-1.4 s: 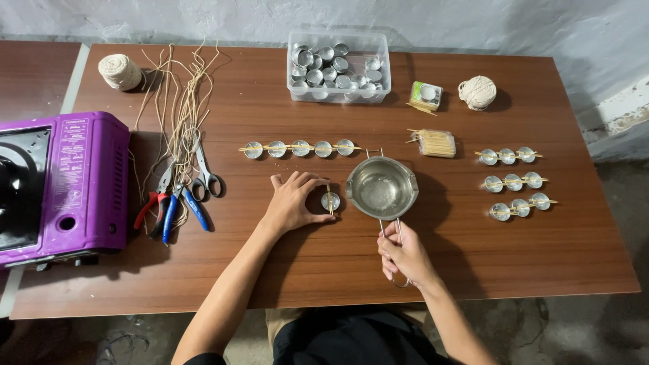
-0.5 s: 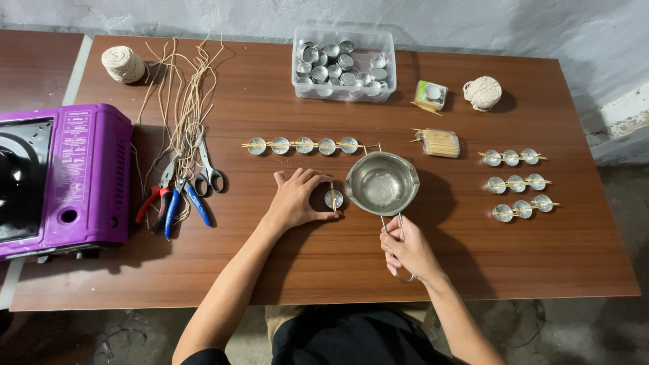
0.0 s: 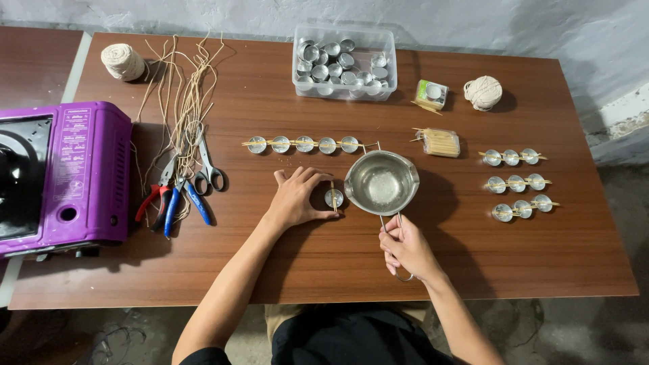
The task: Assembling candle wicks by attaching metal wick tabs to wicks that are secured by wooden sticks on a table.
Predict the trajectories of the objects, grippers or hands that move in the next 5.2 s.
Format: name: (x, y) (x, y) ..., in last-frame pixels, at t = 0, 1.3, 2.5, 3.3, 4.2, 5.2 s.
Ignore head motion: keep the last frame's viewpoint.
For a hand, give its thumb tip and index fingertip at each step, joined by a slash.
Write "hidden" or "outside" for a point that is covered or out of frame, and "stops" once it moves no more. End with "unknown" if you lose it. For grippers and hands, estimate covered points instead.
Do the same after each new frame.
steel pouring pot with wire handle: (381, 182) (381, 182) (383, 184) (421, 181) stops
left hand: (338, 216)/(331, 180) (339, 217)/(332, 180) (332, 219)/(327, 173) (300, 185)/(284, 176) (296, 188)/(280, 193) (299, 189)/(283, 191)
right hand: (379, 235)/(382, 233) (378, 236)/(381, 233) (382, 237)/(385, 234) (413, 229)/(413, 230) (335, 208)/(357, 191) (338, 199)/(349, 185)

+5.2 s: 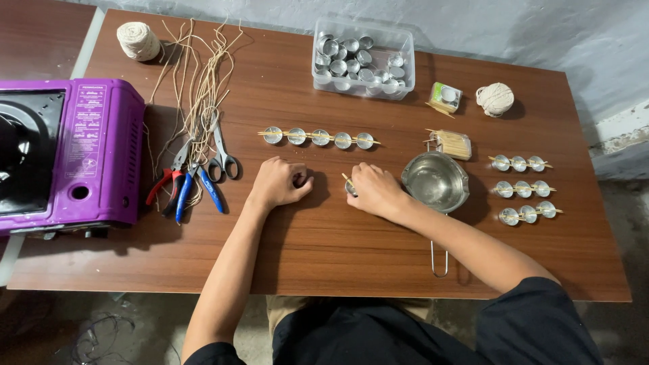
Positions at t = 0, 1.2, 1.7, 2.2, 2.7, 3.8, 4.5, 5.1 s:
tealight tin with wick and sticks: (352, 187) (365, 163) stops
tealight tin with wick and sticks: (500, 162) (500, 162) (500, 162) (500, 162) (500, 162) (504, 165) (483, 156) (369, 191)
right hand: (350, 196)/(361, 182) (372, 172)/(369, 158) (379, 174)/(380, 157) (388, 167)/(390, 164) (385, 172)/(387, 159) (502, 179)/(504, 158) (478, 175)/(484, 153) (368, 204)/(374, 183)

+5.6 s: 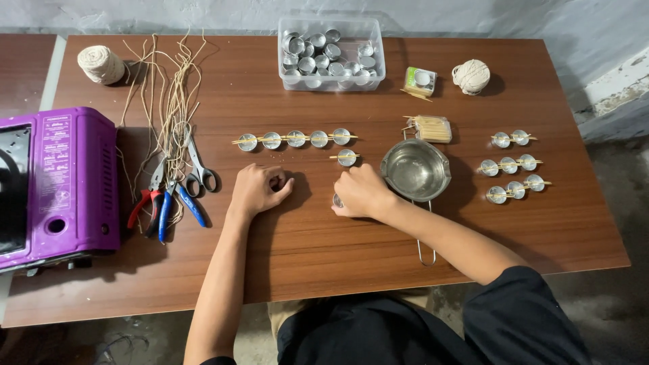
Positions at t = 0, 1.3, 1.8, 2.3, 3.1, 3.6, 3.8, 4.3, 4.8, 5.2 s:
steel pouring pot with wire handle: (415, 169) (415, 169) (413, 171) (412, 177) (397, 187) (396, 187) (395, 185) (393, 183) (392, 184) (387, 184)
left hand: (292, 185)/(277, 188) (334, 222)/(325, 182) (337, 222)/(337, 174) (338, 226)/(343, 173) (338, 225)/(332, 165) stops
right hand: (337, 209)/(349, 194) (427, 211)/(418, 222) (406, 216)/(402, 215) (405, 226)/(406, 227) (394, 239)/(396, 237) (396, 239)/(397, 238) (395, 240)/(396, 237) stops

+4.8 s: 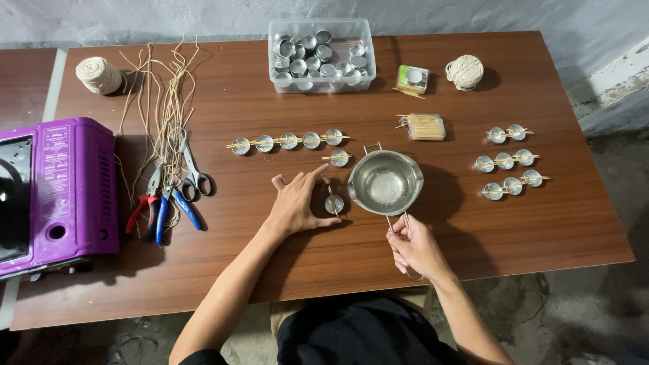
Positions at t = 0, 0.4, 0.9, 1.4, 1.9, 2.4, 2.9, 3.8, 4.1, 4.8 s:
left hand: (338, 223)/(328, 164) (337, 228)/(327, 165) (331, 219)/(321, 164) (330, 218)/(323, 165) (329, 219)/(323, 165) (330, 218)/(324, 166) (329, 218)/(323, 165) (328, 220)/(322, 164) (329, 221)/(323, 164) (314, 201)/(306, 157)

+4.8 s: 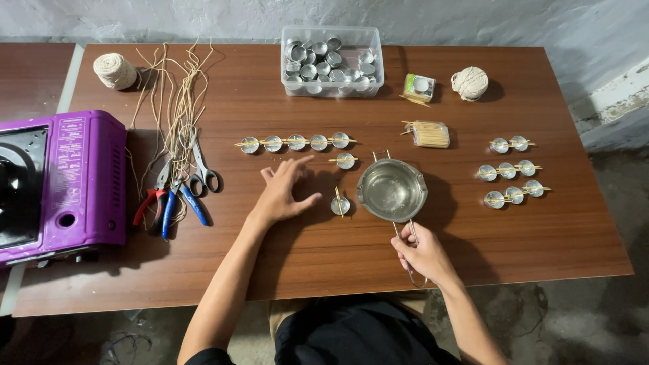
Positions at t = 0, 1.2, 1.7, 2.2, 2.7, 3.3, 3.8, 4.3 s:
steel pouring pot with wire handle: (391, 190) (418, 182) stops
tealight tin with wick and sticks: (340, 205) (340, 205) (340, 205) (340, 203) (338, 204) (334, 195) (331, 190) (327, 177)
left hand: (319, 202)/(313, 158) (290, 172)/(280, 166) (290, 172)/(281, 168) (293, 174)/(285, 170) (293, 174)/(284, 172) (297, 180)/(288, 172) (300, 187)/(287, 178) (300, 187)/(289, 176)
right hand: (394, 241)/(396, 245) (421, 213)/(444, 212) (348, 223)/(355, 203) (333, 216)/(354, 200) (338, 214)/(349, 201) (342, 205)/(342, 190) (340, 200)/(336, 182) (334, 187)/(327, 168)

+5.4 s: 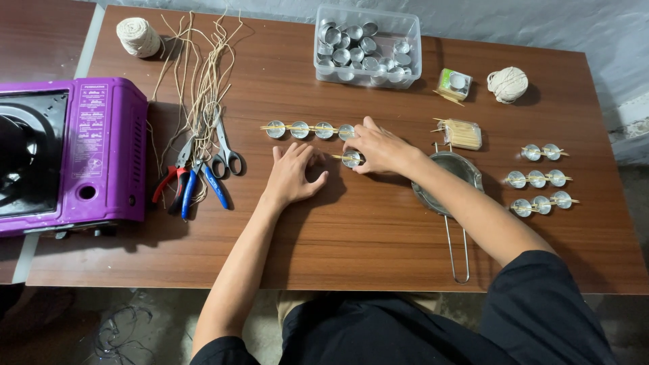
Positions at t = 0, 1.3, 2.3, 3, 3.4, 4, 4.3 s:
tealight tin with wick and sticks: (516, 179) (516, 179) (516, 179) (522, 179) (521, 173) (422, 165) (363, 193)
left hand: (326, 176)/(315, 166) (325, 177)/(319, 164) (322, 169)/(315, 161) (323, 169)/(318, 163) (323, 169)/(317, 164) (317, 162)/(313, 159) (319, 164)/(314, 158)
right hand: (357, 172)/(348, 148) (357, 168)/(348, 146) (518, 161)/(520, 145) (519, 194)/(521, 170) (518, 188)/(520, 169) (419, 182)/(421, 156) (363, 208)/(368, 185)

